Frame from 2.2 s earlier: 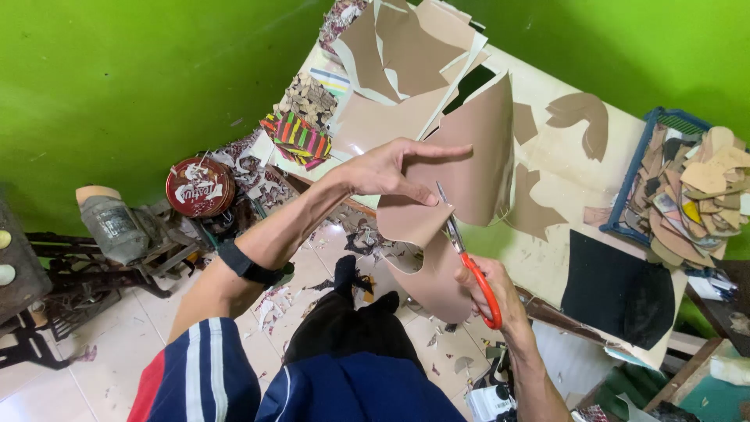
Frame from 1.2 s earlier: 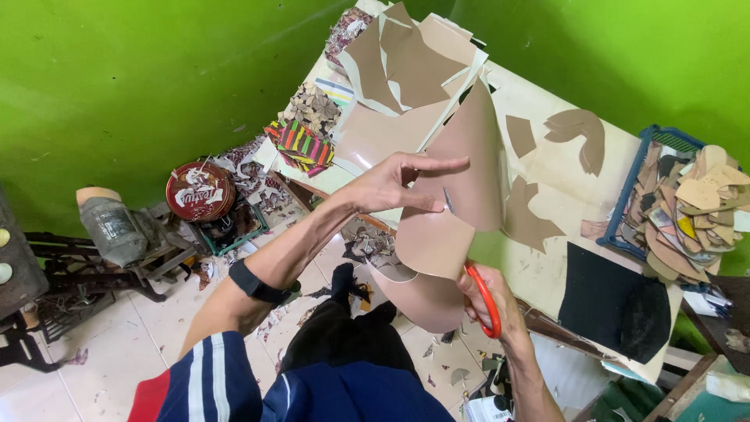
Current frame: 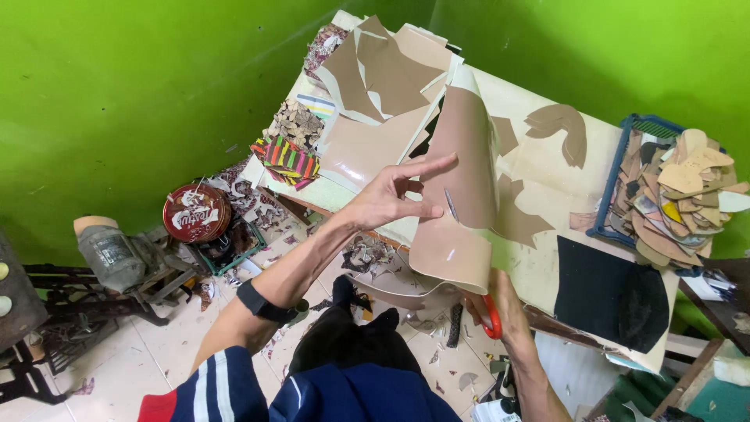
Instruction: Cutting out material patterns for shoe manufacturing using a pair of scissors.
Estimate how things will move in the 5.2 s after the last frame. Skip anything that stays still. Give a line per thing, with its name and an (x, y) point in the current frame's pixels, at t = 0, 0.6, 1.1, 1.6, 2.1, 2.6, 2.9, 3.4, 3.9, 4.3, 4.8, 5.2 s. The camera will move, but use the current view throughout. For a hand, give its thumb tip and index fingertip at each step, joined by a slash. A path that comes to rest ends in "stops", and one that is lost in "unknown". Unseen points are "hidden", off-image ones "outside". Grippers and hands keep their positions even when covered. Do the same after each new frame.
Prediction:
orange-handled scissors: (491, 313) (487, 316) (489, 321) (482, 313) (485, 319) (468, 255) (472, 251) (483, 228) (441, 181) (432, 167) (427, 128) (483, 89)
tan leather pattern piece: (452, 229) (464, 228) (458, 239) (465, 236) (452, 248) (444, 237) (458, 237) (475, 213) (428, 177) (406, 172) (385, 159) (418, 96)
tan leather offcut sheet: hidden hidden hidden hidden hidden hidden hidden hidden hidden (438, 54) (417, 40) (429, 55)
left hand: (439, 213)/(455, 160) (444, 215)/(462, 160) (440, 202)/(453, 153) (444, 212)/(458, 155) (440, 204)/(454, 148) (451, 211)/(459, 153) (455, 206)/(466, 147) (461, 179)/(483, 123) (426, 140)/(446, 104) (403, 134)/(421, 99) (397, 118)/(378, 76) (380, 109)/(388, 84)
right hand: (490, 280)/(474, 281) (475, 285)/(466, 279) (487, 287)/(484, 276) (489, 274)/(475, 269) (473, 296)/(470, 288) (466, 276)/(465, 269) (473, 267)/(469, 276) (478, 235)/(463, 237) (439, 186)/(437, 197) (418, 179)/(431, 187) (409, 145)/(413, 144) (441, 95)/(455, 102)

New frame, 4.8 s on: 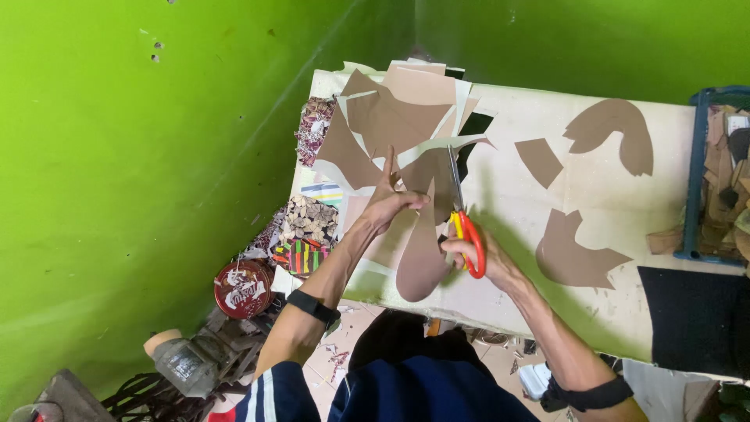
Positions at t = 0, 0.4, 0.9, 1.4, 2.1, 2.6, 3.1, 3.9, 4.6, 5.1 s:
orange-handled scissors: (462, 216) (526, 175) (561, 210) (509, 243) (539, 252) (567, 266) (569, 270) (587, 285) (582, 277) (583, 278)
tan leather pattern piece: (422, 258) (444, 199) (472, 147) (496, 141) (530, 167) (564, 174) (552, 191) (547, 193) (527, 170) (523, 164)
tan leather offcut sheet: (428, 168) (568, 373) stops
left hand: (422, 201)/(386, 147) (401, 213)/(401, 166) (448, 141)/(465, 138) (481, 157)/(481, 141) (502, 173)/(501, 134) (567, 205)/(550, 128) (567, 224)/(537, 147) (566, 232)/(530, 147) (571, 235)/(541, 153) (569, 243)/(542, 160)
right hand: (446, 245)/(451, 237) (472, 195)/(491, 192) (527, 218)/(541, 209) (498, 259)/(491, 249) (516, 269)/(524, 269) (544, 284)/(545, 270) (551, 295)/(548, 283) (559, 314)/(581, 313) (557, 304)/(567, 305) (557, 308)/(577, 306)

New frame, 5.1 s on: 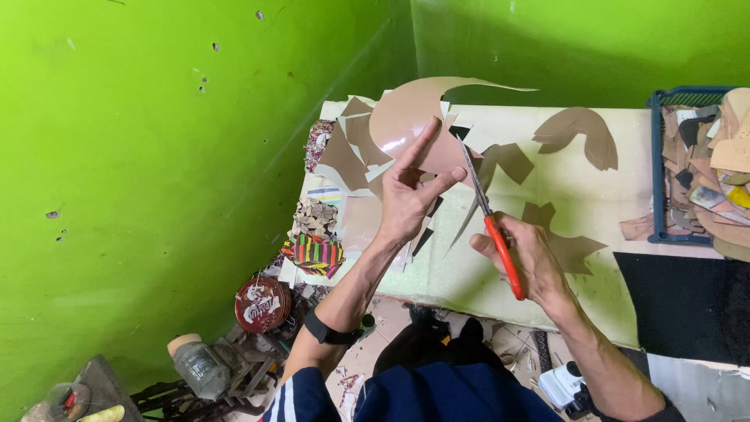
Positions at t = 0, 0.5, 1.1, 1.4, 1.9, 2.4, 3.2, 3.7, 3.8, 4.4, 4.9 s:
orange-handled scissors: (490, 218) (490, 221) (487, 214) (489, 217) (491, 228) (490, 222) (489, 232) (493, 236) (493, 237) (490, 248) (491, 246)
tan leather pattern piece: (420, 123) (420, 107) (427, 108) (427, 106) (437, 120) (454, 131) (467, 156) (469, 168) (469, 168) (464, 190) (462, 181)
left hand: (459, 178)/(435, 122) (453, 172)/(429, 113) (455, 177)/(429, 109) (448, 184)/(429, 112) (439, 181)/(422, 113) (448, 191)/(439, 121) (442, 201)/(448, 139) (449, 211)/(455, 147) (451, 212)/(455, 146) (441, 218)/(455, 165) (436, 202)/(442, 157)
right hand: (468, 239)/(494, 247) (473, 240)/(491, 248) (472, 235)/(494, 246) (472, 240)/(500, 252) (477, 249)/(503, 260) (471, 245)/(499, 252) (480, 253)/(497, 262) (486, 256)/(506, 267) (486, 257)/(506, 270) (488, 262)/(490, 276) (490, 258)/(490, 275)

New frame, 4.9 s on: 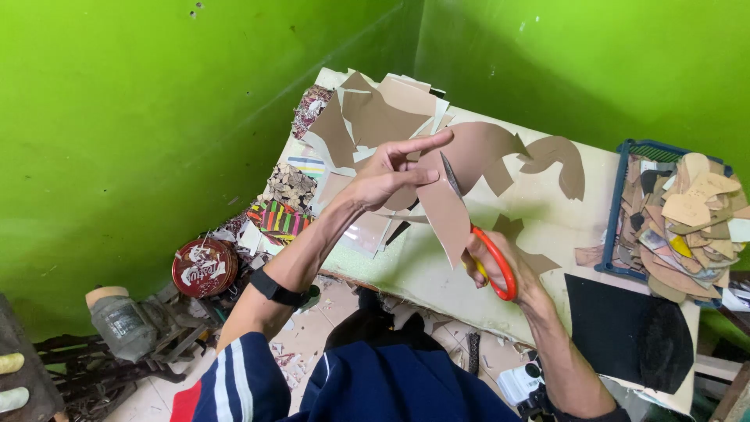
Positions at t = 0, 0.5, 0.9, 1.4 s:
tan leather pattern piece: (463, 162) (458, 151) (449, 162) (459, 144)
left hand: (434, 177)/(448, 136) (434, 177)/(436, 132) (420, 185)/(449, 145) (436, 179)/(450, 133)

